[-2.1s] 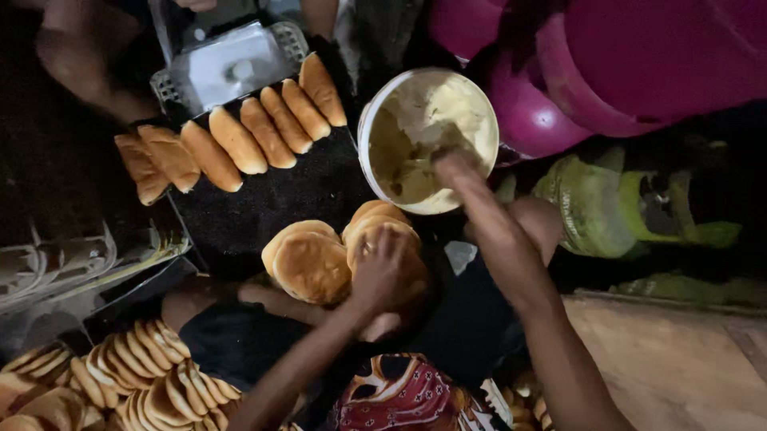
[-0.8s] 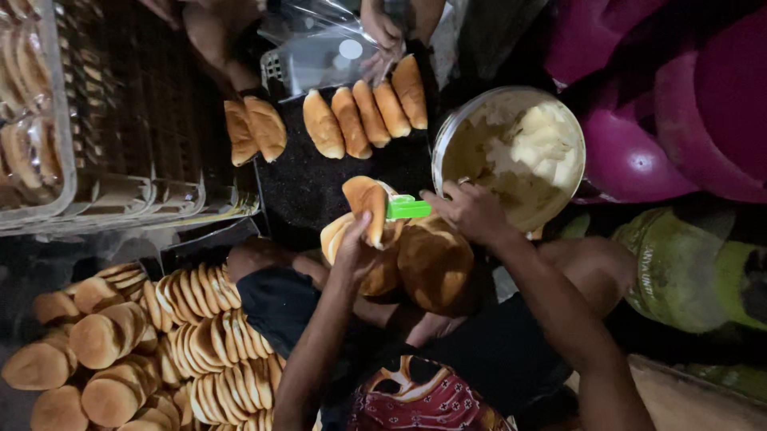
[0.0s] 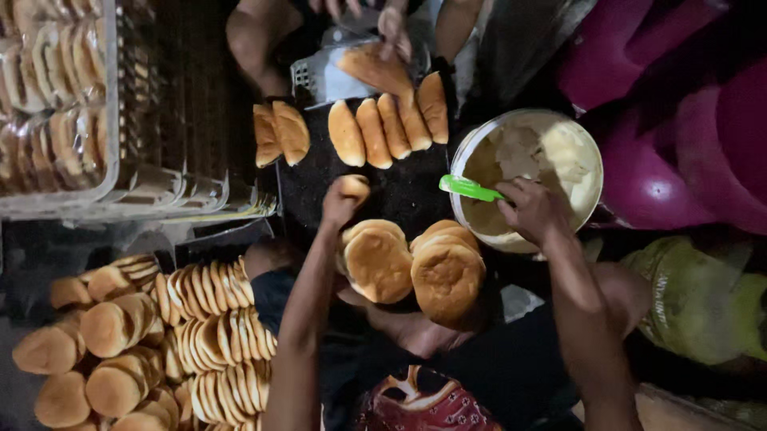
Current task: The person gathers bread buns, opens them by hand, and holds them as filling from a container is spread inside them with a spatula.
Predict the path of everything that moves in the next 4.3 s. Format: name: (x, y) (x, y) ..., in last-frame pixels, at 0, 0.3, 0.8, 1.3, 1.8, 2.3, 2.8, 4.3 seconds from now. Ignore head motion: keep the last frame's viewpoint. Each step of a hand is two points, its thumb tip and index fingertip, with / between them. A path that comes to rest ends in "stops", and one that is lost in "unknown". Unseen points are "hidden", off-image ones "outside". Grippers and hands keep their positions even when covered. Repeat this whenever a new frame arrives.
green spatula: (470, 189) (493, 179) (497, 198) (499, 214) (422, 240) (437, 228) (468, 191) hidden
golden bread bun: (352, 189) (310, 169) (329, 135) stops
golden bread bun: (447, 280) (447, 280) (473, 266) (444, 268) (394, 235) (352, 211) (357, 196) (295, 181)
golden bread bun: (379, 263) (379, 263) (379, 263) (379, 263) (379, 263) (379, 263) (379, 263) (402, 251)
left hand: (352, 194)/(354, 182) (316, 167)/(317, 161) (472, 290)/(481, 262) (448, 282)/(448, 256) (375, 206)/(397, 209) (364, 209)/(373, 190) (364, 196)/(364, 178) (410, 276)/(414, 247)
right hand: (501, 202)/(499, 186) (521, 194)/(521, 175) (521, 204)/(517, 197) (530, 219)/(521, 213) (448, 239)/(437, 228) (467, 230)/(457, 219) (499, 204)/(497, 190) (515, 208)/(514, 206)

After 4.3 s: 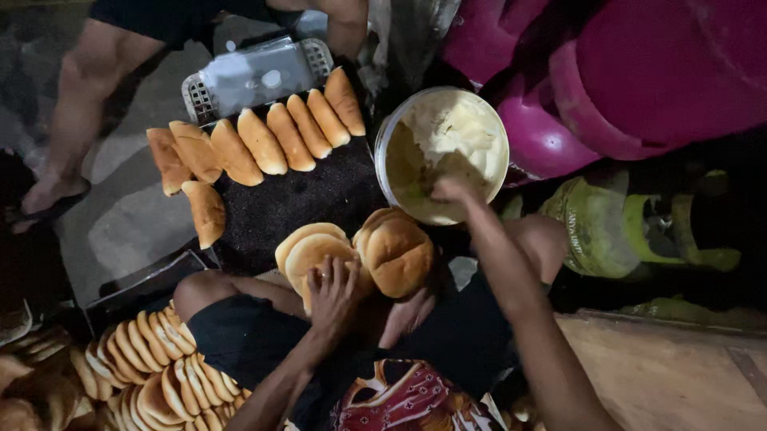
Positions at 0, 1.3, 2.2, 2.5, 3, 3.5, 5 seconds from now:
green spatula: hidden (354, 211) (407, 161) (432, 173) (426, 201) (339, 224) (381, 174)
golden bread bun: (326, 268) (264, 221) (206, 209) (206, 202) stops
golden bread bun: (399, 256) (399, 256) (399, 256) (384, 260) (399, 265) (324, 248) (249, 207)
left hand: (351, 286)/(347, 257) (275, 218)/(285, 206) (224, 211)/(182, 204) (392, 255)/(382, 220) (407, 282)/(403, 252) (285, 227)/(324, 213) (253, 209)/(256, 204)
right hand: (435, 193)/(435, 191) (390, 214)/(368, 203) (430, 170)/(423, 152) (448, 180)/(443, 176) (452, 194)/(449, 190) (369, 221)/(355, 210) (412, 182)/(404, 166)

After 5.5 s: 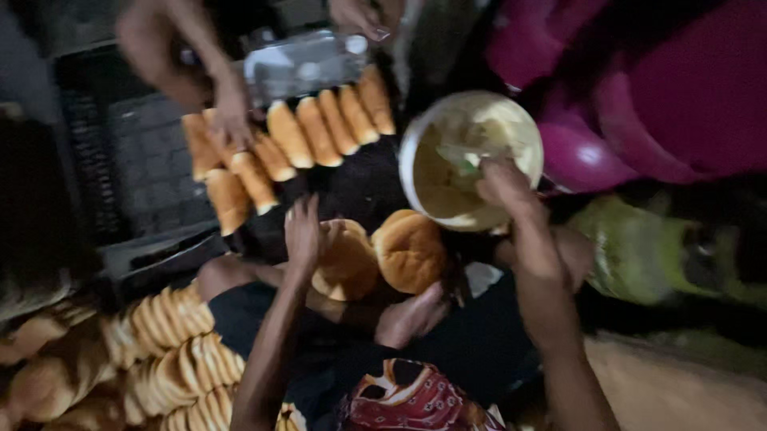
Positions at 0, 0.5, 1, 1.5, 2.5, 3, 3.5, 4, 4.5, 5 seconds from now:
green spatula: (463, 164) (437, 181) (404, 204) (376, 224) (420, 173) (458, 160) (445, 175) (429, 194) (378, 207) (372, 221)
golden bread bun: (343, 260) (349, 300) (359, 246) (348, 231) (283, 193) (219, 56) (219, 56) (219, 56) (219, 56) hidden
golden bread bun: hidden (334, 266) (334, 266) (334, 266) (334, 266) (334, 266) (337, 274) (341, 248) (352, 240) (328, 236)
left hand: (337, 220)/(312, 194) (377, 288)/(372, 263) (309, 224)/(353, 210) (329, 211)/(346, 208) (293, 189)/(288, 181) (322, 205)/(293, 180) (367, 269)/(366, 243) (301, 233)/(333, 222) (312, 209)/(350, 204) (323, 224)/(342, 218)
right hand: (478, 180)/(482, 171) (465, 196)/(465, 190) (433, 209)/(430, 199) (406, 218)/(390, 207) (451, 183)/(444, 166) (477, 178)/(476, 166) (463, 193)/(461, 185) (456, 202)/(455, 193) (403, 215)/(408, 207) (400, 217)/(384, 207)

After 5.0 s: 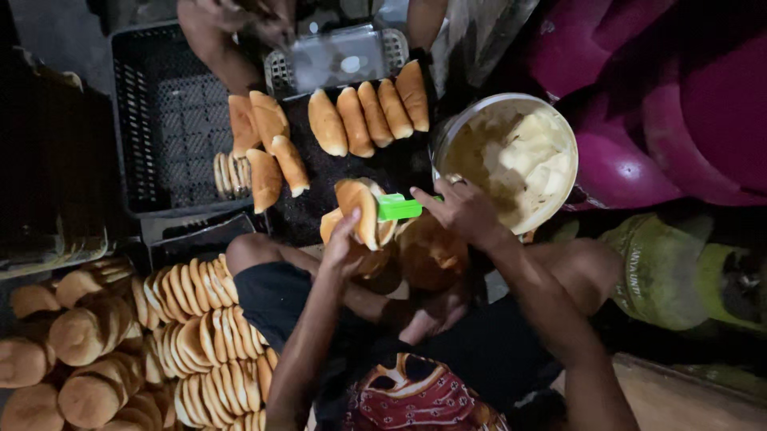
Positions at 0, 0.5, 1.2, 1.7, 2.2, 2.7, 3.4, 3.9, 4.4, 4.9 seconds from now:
green spatula: (399, 208) (456, 161) (462, 162) (508, 168) (485, 201) (405, 207) (444, 170) (475, 159) (474, 180) (474, 197)
golden bread bun: (360, 212) (341, 177) (328, 170) (326, 120) (326, 120) (326, 120) (326, 120) (326, 120) (326, 120) hidden
golden bread bun: (354, 245) (354, 245) (354, 245) (354, 245) (362, 228) (389, 219) (330, 178) (324, 172) (323, 129) (323, 129)
left hand: (351, 207)/(370, 204) (350, 182)/(338, 163) (325, 173)/(320, 161) (360, 194)/(346, 176) (374, 239)/(356, 210) (358, 192)/(388, 193) (343, 184)/(334, 168) (330, 171)/(322, 157) (381, 228)/(370, 202) (369, 247)/(363, 220)
right hand: (427, 207)/(413, 196) (485, 180)/(474, 155) (490, 177)/(488, 156) (524, 180)/(522, 170) (500, 194)/(499, 194) (434, 213)/(423, 200) (472, 185)/(465, 169) (500, 172)/(495, 156) (487, 186)/(487, 185) (503, 204)/(493, 197)

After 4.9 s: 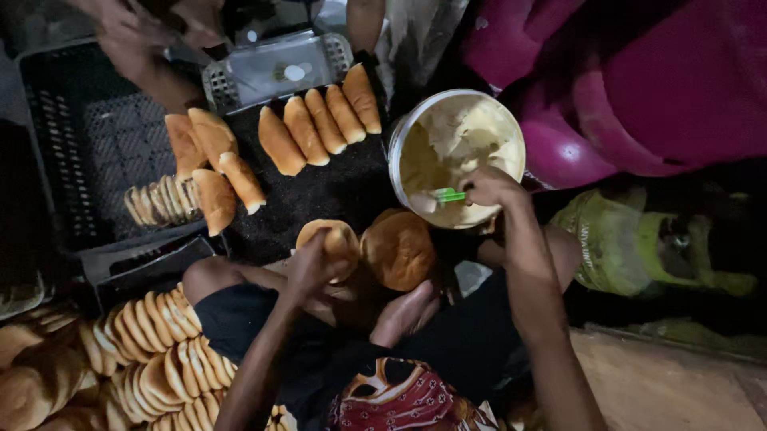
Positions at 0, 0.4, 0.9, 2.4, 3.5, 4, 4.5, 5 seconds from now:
green spatula: (441, 196) (362, 213) (365, 221) hidden (370, 207) (402, 172) (414, 169) (460, 181)
golden bread bun: (328, 249) (349, 235) (314, 215) (284, 140) stops
golden bread bun: hidden hidden (342, 261) (336, 245) (333, 211) (308, 198) (261, 176) (264, 155)
left hand: (342, 257)/(334, 231) (318, 206)/(350, 204) (319, 213)/(327, 205) (354, 246)/(336, 214) (329, 211)/(343, 207) (318, 201)/(310, 189) (272, 172)/(266, 171) (430, 260)/(416, 214)
right hand: (469, 200)/(459, 194) (394, 216)/(380, 205) (403, 214)/(386, 203) (439, 195)/(439, 191) (404, 202)/(385, 191) (433, 184)/(422, 165) (439, 177)/(434, 159) (475, 185)/(477, 177)

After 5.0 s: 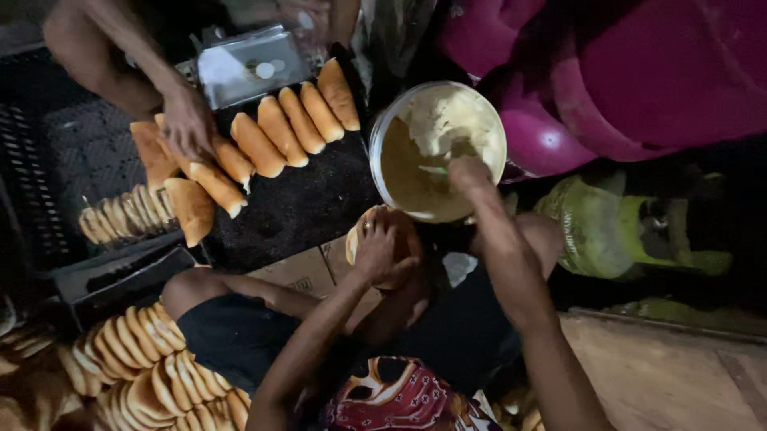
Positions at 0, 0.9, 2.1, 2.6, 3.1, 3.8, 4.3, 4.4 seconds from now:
green spatula: (436, 170) (353, 204) (385, 171) (401, 159) (411, 154) (429, 190) (353, 213) (340, 218)
golden bread bun: (381, 243) (341, 238) (268, 204) (234, 168) (238, 136) (252, 145) stops
golden bread bun: hidden (382, 247) (382, 247) (382, 247) (382, 247) (379, 242) (337, 241) (326, 239)
left hand: (412, 253)/(394, 208) (301, 217)/(336, 205) (275, 207)/(267, 190) (238, 162)/(205, 165) (297, 165)/(262, 152) (394, 267)/(387, 226) (283, 219)/(331, 203) (285, 212)/(330, 203)
right hand: (451, 173)/(453, 165) (384, 210)/(373, 200) (414, 178)/(408, 163) (426, 167)/(426, 150) (433, 165)/(431, 151) (446, 184)/(441, 179) (381, 213)/(371, 203) (371, 214)/(354, 203)

